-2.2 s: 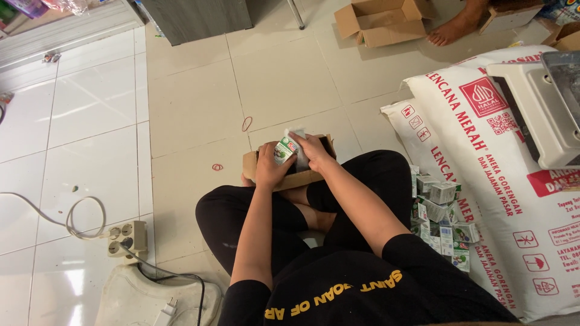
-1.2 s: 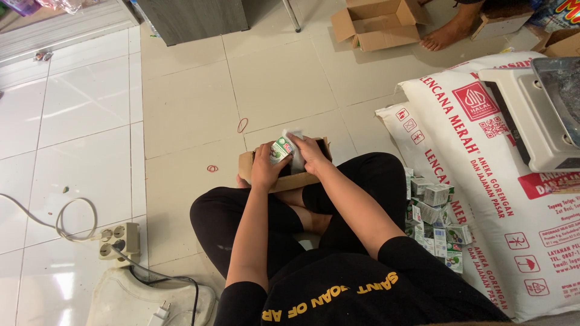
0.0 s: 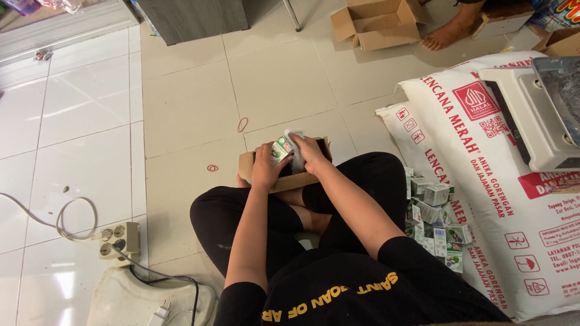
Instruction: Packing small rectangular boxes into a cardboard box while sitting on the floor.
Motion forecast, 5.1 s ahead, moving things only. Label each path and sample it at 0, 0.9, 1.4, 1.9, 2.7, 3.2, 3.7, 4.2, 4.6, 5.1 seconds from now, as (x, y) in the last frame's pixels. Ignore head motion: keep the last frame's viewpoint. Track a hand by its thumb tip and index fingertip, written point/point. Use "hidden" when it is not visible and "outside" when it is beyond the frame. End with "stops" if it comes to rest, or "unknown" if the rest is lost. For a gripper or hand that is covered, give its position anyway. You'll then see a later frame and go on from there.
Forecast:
white wiping cloth: (296, 149) (295, 149) (295, 152) (295, 151) (293, 158) (294, 157) (295, 156) (294, 156) (295, 155) (289, 159)
left hand: (292, 158)/(275, 148) (291, 153)/(273, 148) (290, 154)/(270, 147) (292, 159)/(275, 148) (296, 160)/(277, 158) (294, 157)/(278, 152) (294, 160)/(278, 153) (295, 161)/(279, 153) (296, 163)/(280, 156) (281, 153)/(282, 157)
right hand: (285, 132)/(288, 140) (287, 134)/(287, 139) (287, 137)/(286, 138) (284, 137)/(286, 140) (286, 139)/(275, 150) (281, 146)/(276, 146) (296, 135)/(282, 146) (286, 144)/(281, 146) (286, 137)/(277, 146) (278, 146)/(278, 140)

